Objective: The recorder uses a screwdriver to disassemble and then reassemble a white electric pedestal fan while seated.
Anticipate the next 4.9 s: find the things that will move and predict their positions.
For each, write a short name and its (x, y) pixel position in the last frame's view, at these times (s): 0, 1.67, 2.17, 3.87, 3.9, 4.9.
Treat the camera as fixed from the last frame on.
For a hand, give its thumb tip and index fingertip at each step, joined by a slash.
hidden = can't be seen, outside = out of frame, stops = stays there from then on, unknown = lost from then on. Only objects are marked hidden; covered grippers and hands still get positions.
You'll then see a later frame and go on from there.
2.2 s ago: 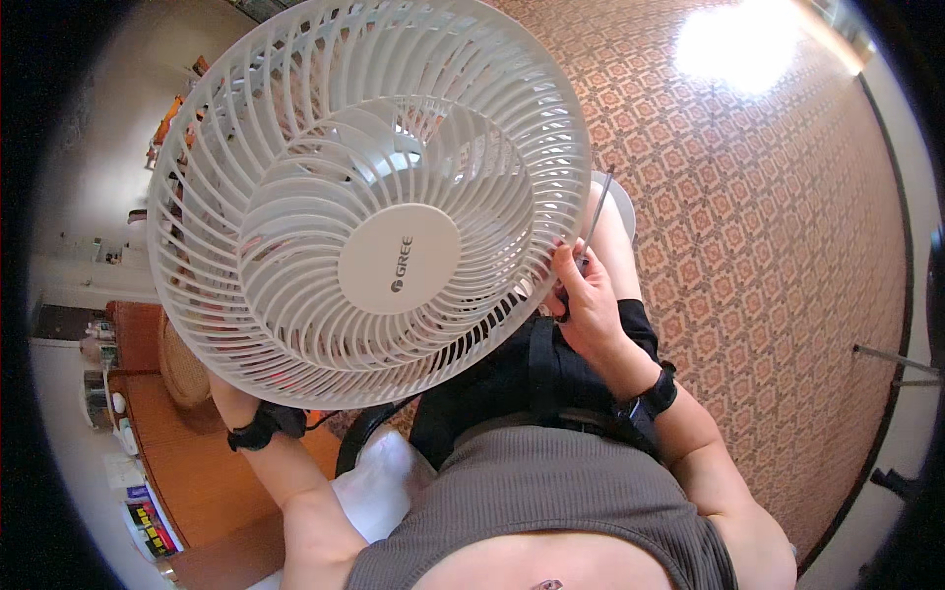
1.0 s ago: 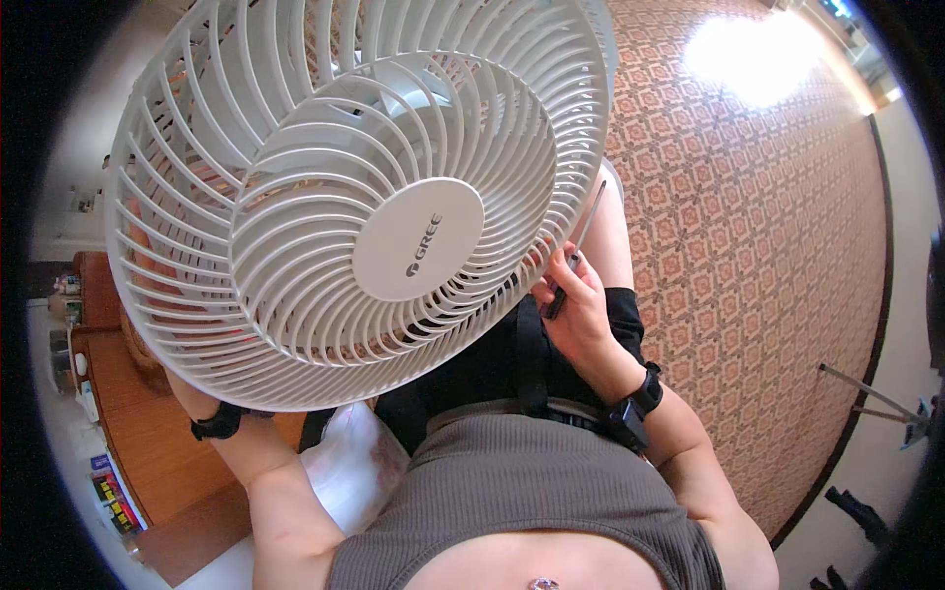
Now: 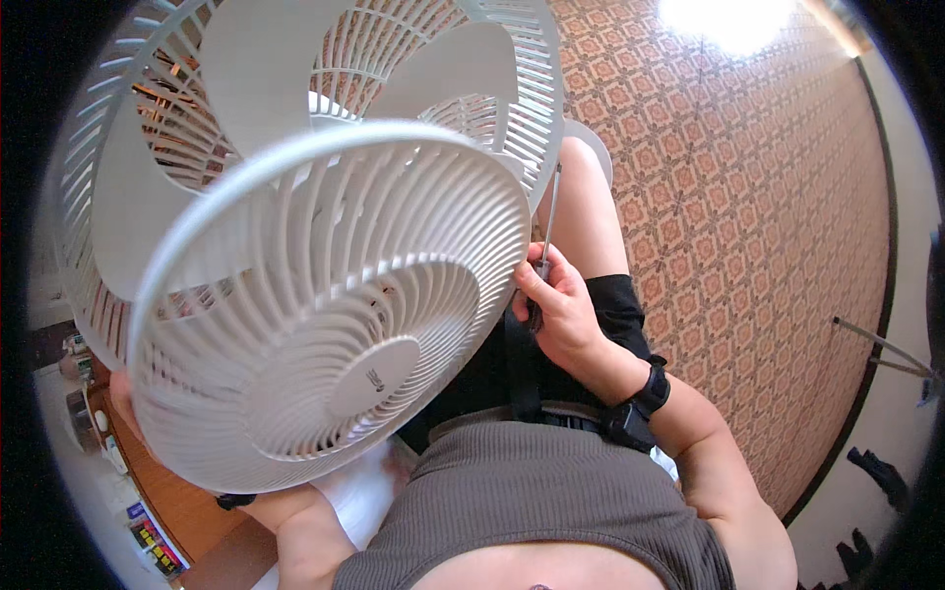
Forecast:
white GREE front fan grille: (372, 375) (381, 267) (372, 273) (385, 281) (388, 283) (368, 274)
black-handled screwdriver: (543, 267) (561, 262) (557, 267) (562, 272) (563, 272) (550, 275)
left hand: (146, 403)/(134, 375) (147, 407)/(118, 347) (141, 412)/(112, 357) (146, 424)/(121, 365) (152, 422)/(125, 364) (138, 412)/(122, 349)
right hand: (521, 262)/(516, 256) (538, 246)/(535, 240) (530, 252)/(521, 247) (533, 260)/(528, 255) (533, 261)/(529, 256) (519, 260)/(516, 255)

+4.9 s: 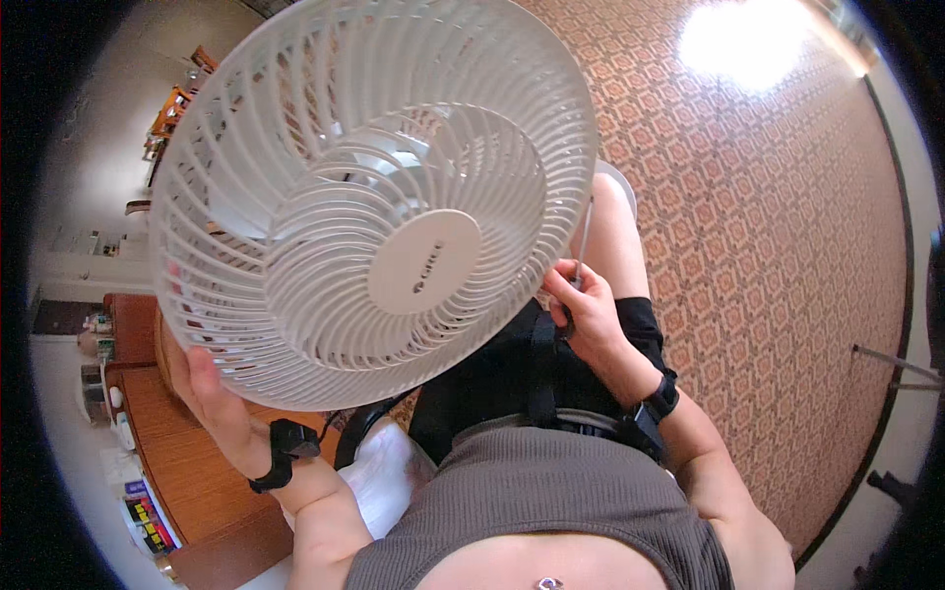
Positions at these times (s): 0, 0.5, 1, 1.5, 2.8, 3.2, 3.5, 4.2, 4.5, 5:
white GREE front fan grille: (424, 261) (423, 261) (433, 255) (434, 263) (439, 286) (423, 292) (424, 297) (416, 261) (419, 253) (416, 261)
black-handled screwdriver: (576, 285) (577, 282) (577, 283) (578, 279) (593, 273) (582, 282) stops
left hand: (187, 346)/(179, 295) (190, 341)/(176, 289) (184, 327)/(168, 277) (196, 340)/(177, 274) (236, 388)/(172, 288) (209, 378)/(171, 290) (202, 375)/(191, 288) (177, 286)/(187, 207) (160, 261)/(167, 195) (160, 305)/(159, 242)
right hand: (549, 270)/(547, 268) (552, 272)/(550, 269) (555, 273)/(551, 269) (559, 268)/(553, 265) (572, 255)/(562, 253) (561, 266)/(554, 266) (561, 271)/(555, 269) (548, 271)/(544, 270) stops

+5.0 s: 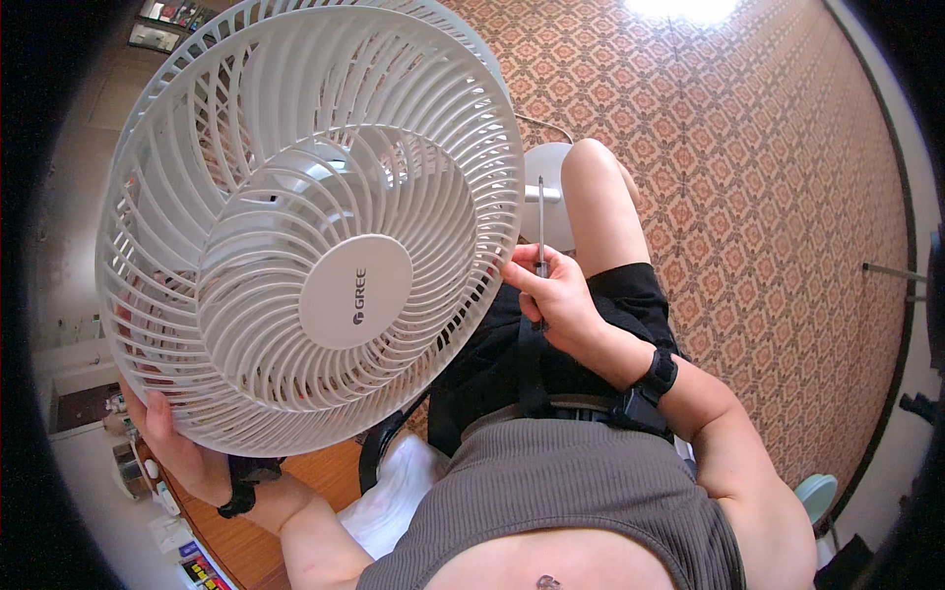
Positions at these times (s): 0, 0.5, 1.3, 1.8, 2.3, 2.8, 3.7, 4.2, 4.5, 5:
white GREE front fan grille: (356, 291) (352, 269) (358, 269) (364, 264) (365, 267) (362, 265) (359, 262) (378, 251) (372, 235) (359, 237)
left hand: (147, 391)/(135, 334) (112, 339)/(107, 282) (115, 326)/(113, 282) (118, 327)/(120, 286) (122, 332)/(125, 284) (119, 332)/(114, 273) (107, 330)/(107, 278) (130, 330)/(96, 264) (116, 295)/(96, 233) (108, 285)/(97, 233)

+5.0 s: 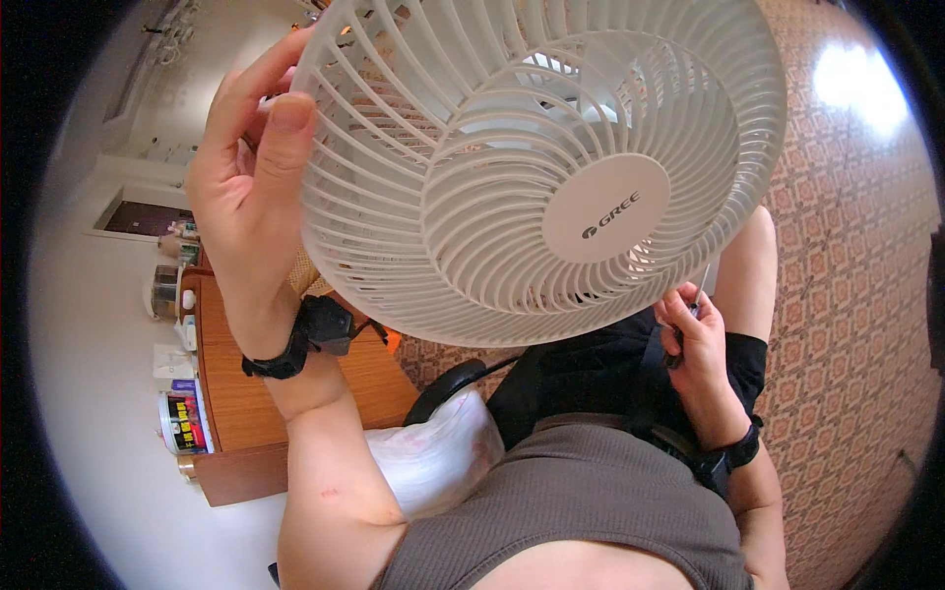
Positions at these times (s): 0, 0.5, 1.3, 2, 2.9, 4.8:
white GREE front fan grille: (605, 208) (607, 210) (557, 200) (560, 196) (552, 204) (542, 212)
left hand: (311, 98)/(313, 37) (310, 149)/(302, 71) (250, 161)/(267, 100) (250, 152)/(264, 92) (247, 156)/(253, 96) (235, 157)/(253, 111)
right hand: (671, 292)/(672, 288) (670, 292)/(669, 289) (652, 289)/(649, 283) (659, 288)/(656, 286) (658, 286)/(652, 279) (662, 295)/(662, 293)

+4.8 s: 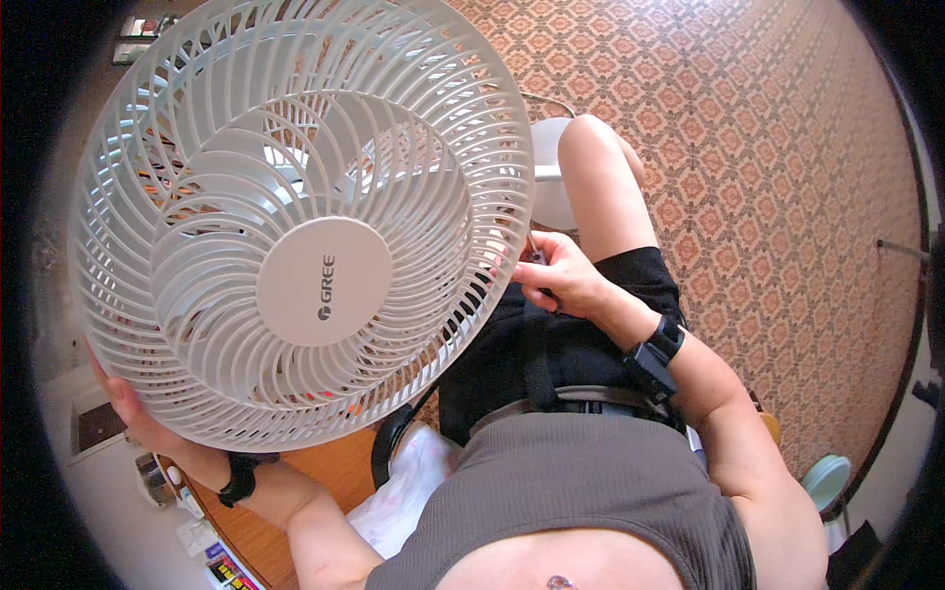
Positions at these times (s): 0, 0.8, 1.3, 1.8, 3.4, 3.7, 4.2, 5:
white GREE front fan grille: (325, 280) (334, 295) (332, 292) (335, 287) (338, 289) (338, 303) (335, 298) (326, 290)
left hand: (110, 378)/(104, 328) (113, 387)/(102, 335) (113, 390)/(101, 337) (113, 389)/(105, 335) (123, 405)/(112, 357) (133, 427)/(124, 385) (123, 416)/(105, 371) (123, 413)/(110, 364)
right hand: (507, 269)/(511, 263) (525, 293)/(494, 278) (518, 282)/(500, 273) (515, 279)/(514, 280) (497, 271)/(489, 264) (497, 266)/(490, 268) (498, 260)/(493, 266) (495, 249)/(482, 252)

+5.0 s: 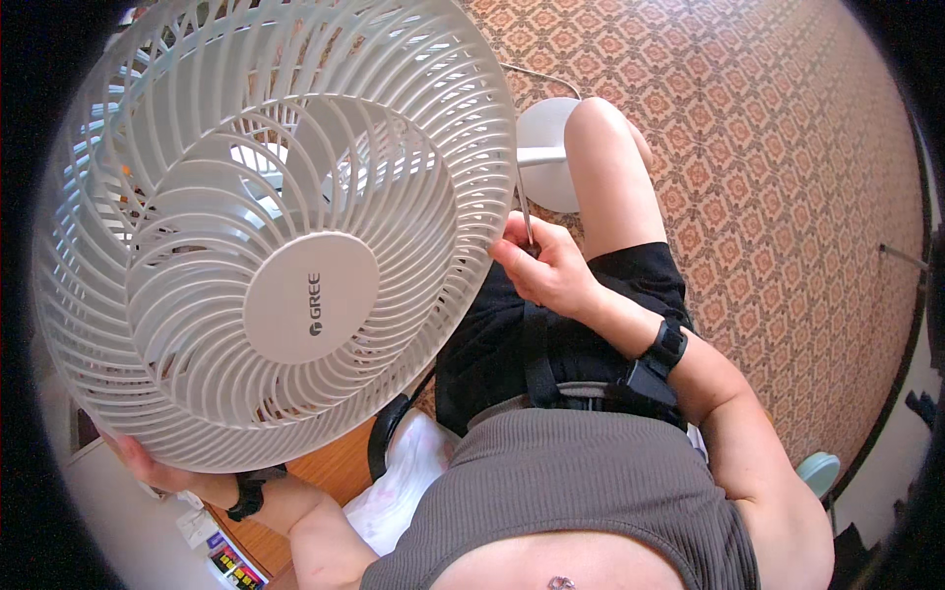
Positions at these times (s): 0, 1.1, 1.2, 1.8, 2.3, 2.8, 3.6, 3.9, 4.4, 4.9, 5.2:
white GREE front fan grille: (312, 296) (318, 268) (319, 272) (320, 291) (324, 304) (311, 305) (346, 297) (329, 301) (352, 293) (326, 298) (338, 303)
black-handled screwdriver: (532, 249) (525, 238) (521, 243) (522, 239) (528, 244) (527, 245) (525, 246) (512, 243) (532, 243) (524, 238) hidden
left hand: (116, 436)/(98, 382) (99, 393)/(81, 339) (100, 397)/(80, 337) (107, 432)/(79, 378) (107, 443)/(89, 399) (105, 441)/(91, 389) (118, 425)/(92, 360) (101, 423)/(86, 358) (74, 365)/(106, 293) (77, 377)/(86, 324) (80, 401)/(87, 345)
right hand: (493, 245)/(480, 247) (489, 235)/(475, 233) (489, 239)/(480, 241) (494, 251)/(502, 248) (489, 268)/(524, 263) (486, 264)/(513, 266) (494, 274)/(506, 257) (483, 276)/(479, 244) (504, 278)/(494, 251) (492, 273)/(482, 247) (498, 274)/(485, 247)

